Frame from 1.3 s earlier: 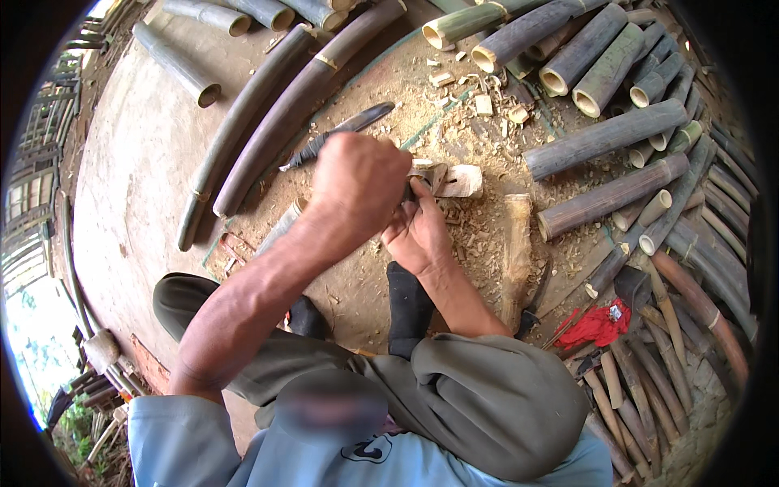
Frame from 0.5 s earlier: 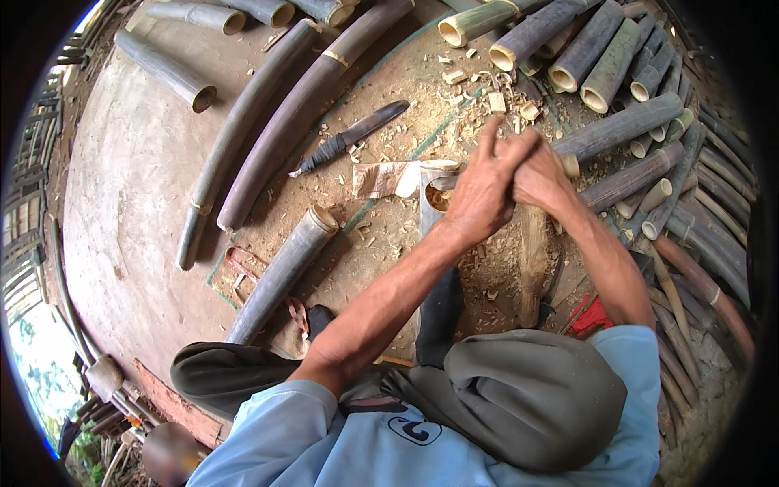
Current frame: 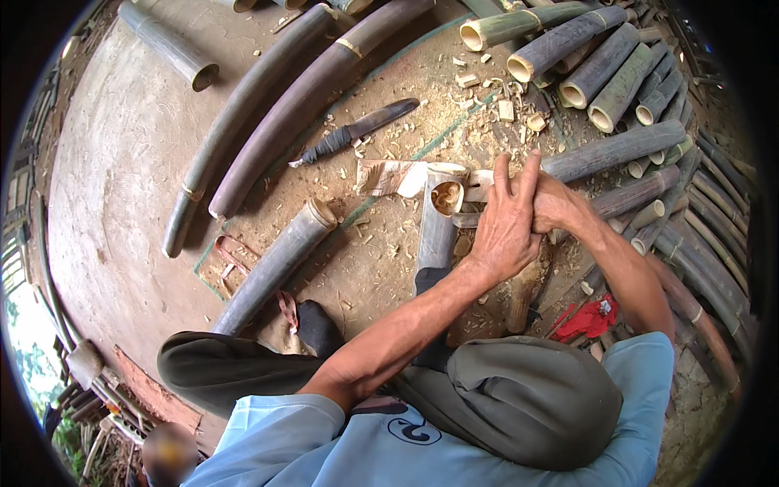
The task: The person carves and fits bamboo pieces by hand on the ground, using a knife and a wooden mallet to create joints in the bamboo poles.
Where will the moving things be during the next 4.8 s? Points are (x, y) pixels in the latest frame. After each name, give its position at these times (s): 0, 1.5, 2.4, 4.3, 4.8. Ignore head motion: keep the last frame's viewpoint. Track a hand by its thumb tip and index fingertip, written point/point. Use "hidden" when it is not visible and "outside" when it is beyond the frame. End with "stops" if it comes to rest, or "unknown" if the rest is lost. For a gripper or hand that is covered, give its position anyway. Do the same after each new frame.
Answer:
short curved carving knife: (472, 220) (482, 263) stops
long curved dark gray bamboo pole: (237, 118) (229, 128) (612, 302) hidden hidden
pale wooden club mallet: (526, 287) (526, 287) (526, 251) hidden hidden
left hand: (528, 224)/(531, 152) (216, 159)/(205, 142) (557, 235)/(581, 149) unknown
right hand: (508, 219)/(500, 201) (477, 274)/(496, 257) (499, 280)/(521, 273) unknown

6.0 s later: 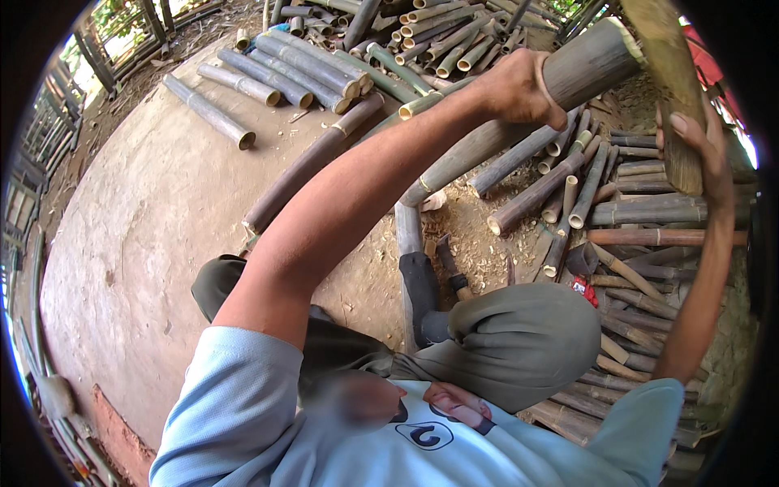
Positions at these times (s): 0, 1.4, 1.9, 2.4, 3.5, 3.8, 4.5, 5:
short curved carving knife: (453, 269) (431, 227) (450, 260) (446, 253) stops
long curved dark gray bamboo pole: (511, 117) (509, 125) (491, 135) (491, 135) (491, 135) (491, 135) (490, 150) (485, 121)
long purple-brown bamboo pole: (310, 162) (310, 162) (310, 162) (315, 164) (263, 110) stops
pale wooden club mallet: (672, 85) (468, 227) stops
left hand: (564, 127)/(559, 91) (447, 180)/(441, 158) (410, 179)/(407, 157) (290, 209)/(277, 195) (284, 127)/(259, 124) (402, 206)/(407, 158) (439, 214)/(434, 193) (439, 207)/(433, 190)
right hand: (677, 121)/(665, 83) (432, 245)/(440, 241) (457, 282)/(464, 272) (457, 269)/(461, 258) (443, 277)/(444, 264) (465, 201)/(486, 167) (472, 186)/(477, 153) (483, 157)/(484, 133)

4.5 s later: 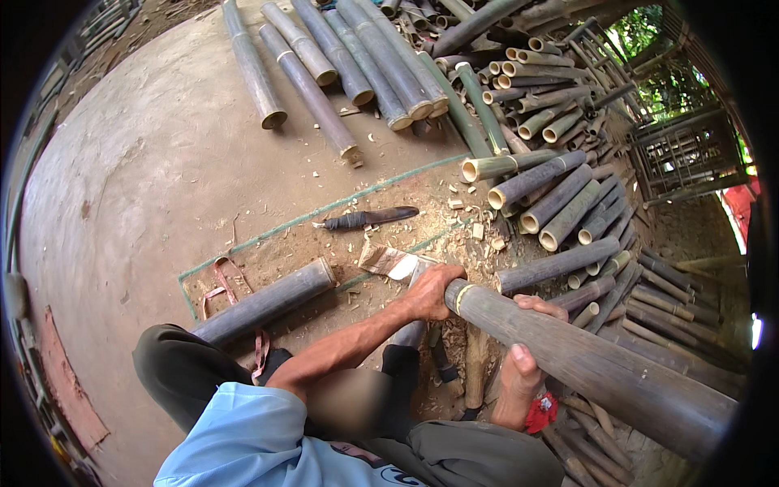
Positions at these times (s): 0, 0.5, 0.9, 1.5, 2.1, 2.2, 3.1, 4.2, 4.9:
long curved dark gray bamboo pole: (566, 351) (580, 296) (573, 342) (578, 265) (282, 170) (275, 166) (287, 155) stops
gray bamboo pole with carved hole: (408, 334) (408, 334) (408, 334) (408, 334) (408, 334) (408, 334) (403, 348) (420, 296) (418, 290)
left hand: (457, 308)/(463, 282) (460, 301)/(463, 277) (460, 305)/(466, 281) (499, 302)/(496, 275) (362, 163)/(362, 166) (353, 154)/(352, 160) (399, 366)/(383, 348) (422, 314)/(392, 294) (415, 325)/(388, 313)
right hand: (516, 346)/(542, 303) (544, 309)/(557, 268) (534, 346)/(555, 301) (579, 308)/(603, 275) (467, 379)/(480, 373) (468, 377)/(481, 372) (470, 371)/(478, 375) (472, 373)/(483, 372) (491, 214)/(495, 215)

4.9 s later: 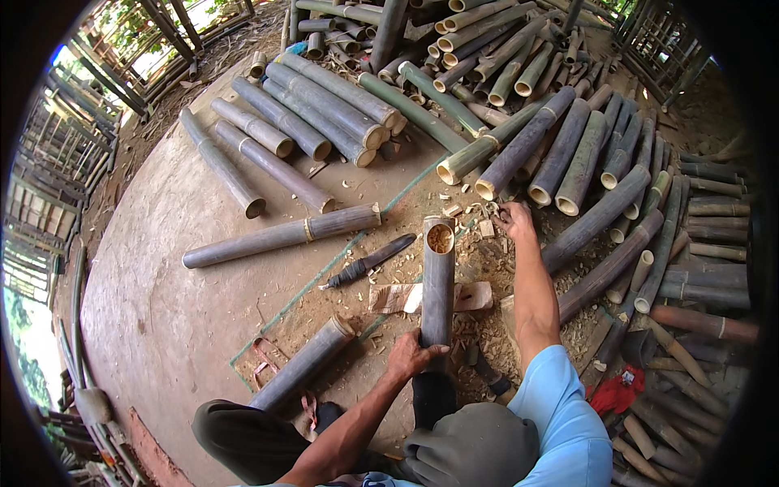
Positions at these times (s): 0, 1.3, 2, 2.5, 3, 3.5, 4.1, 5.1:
long green bamboo pole: (417, 116) (434, 145) (305, 290) (288, 283) (286, 307) (333, 256) (526, 412) (511, 401)
long knife with black wrapped handle: (371, 261) (371, 261) (371, 261) (378, 253) (408, 300) (514, 363) (503, 283) (518, 326)
left hand: (448, 350)/(423, 343) (454, 339)/(427, 333) (305, 277)/(310, 281) (283, 277)/(293, 272) (290, 312)/(294, 305) (373, 316)/(349, 288) (557, 390)/(557, 362) (542, 393)/(544, 356)
right hand: (501, 201)/(507, 200) (480, 207)/(467, 219) (367, 303)/(373, 288) (348, 260)/(352, 260) (413, 330)/(418, 300) (500, 378)/(488, 372) (471, 348)/(502, 320) (536, 325)/(552, 313)

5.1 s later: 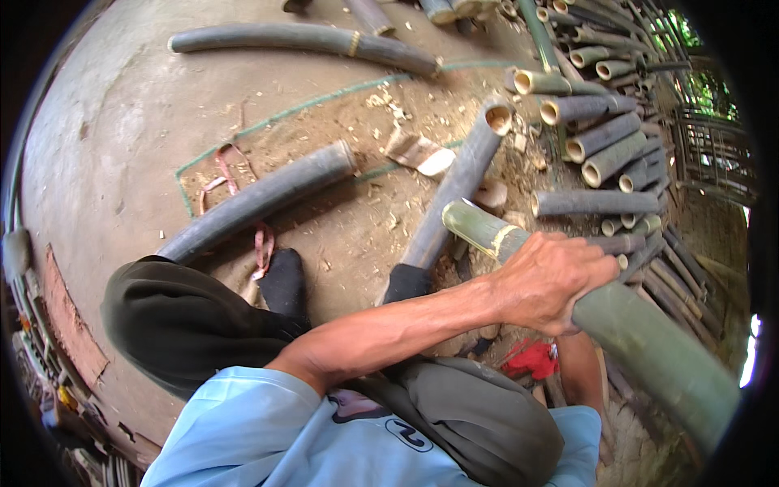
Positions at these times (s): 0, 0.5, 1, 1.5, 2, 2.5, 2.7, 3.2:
pale wooden club mallet: (522, 265) (522, 265) (522, 265) (497, 262) (543, 272) (540, 260) (544, 250) (578, 159)
long green bamboo pole: (596, 298) (305, 70) (332, 53) stops
long knife with black wrapped handle: (513, 246) (507, 267) (497, 259) (446, 110) (435, 169) (431, 172) (429, 170) (425, 170)
left hand: (581, 310)/(603, 274) (298, 39)/(294, 60) (457, 158)/(453, 131) (421, 130)/(415, 126) (430, 171)/(395, 149) (424, 175)/(391, 153) (420, 176)/(389, 153) (417, 178)/(386, 153)
right hand: (528, 255)/(543, 253) (513, 258)/(500, 267) (506, 253)/(505, 241) (477, 296)/(498, 291) (532, 302)/(527, 276) (521, 293)/(526, 263) (525, 287)/(533, 255) (560, 231)/(578, 198)

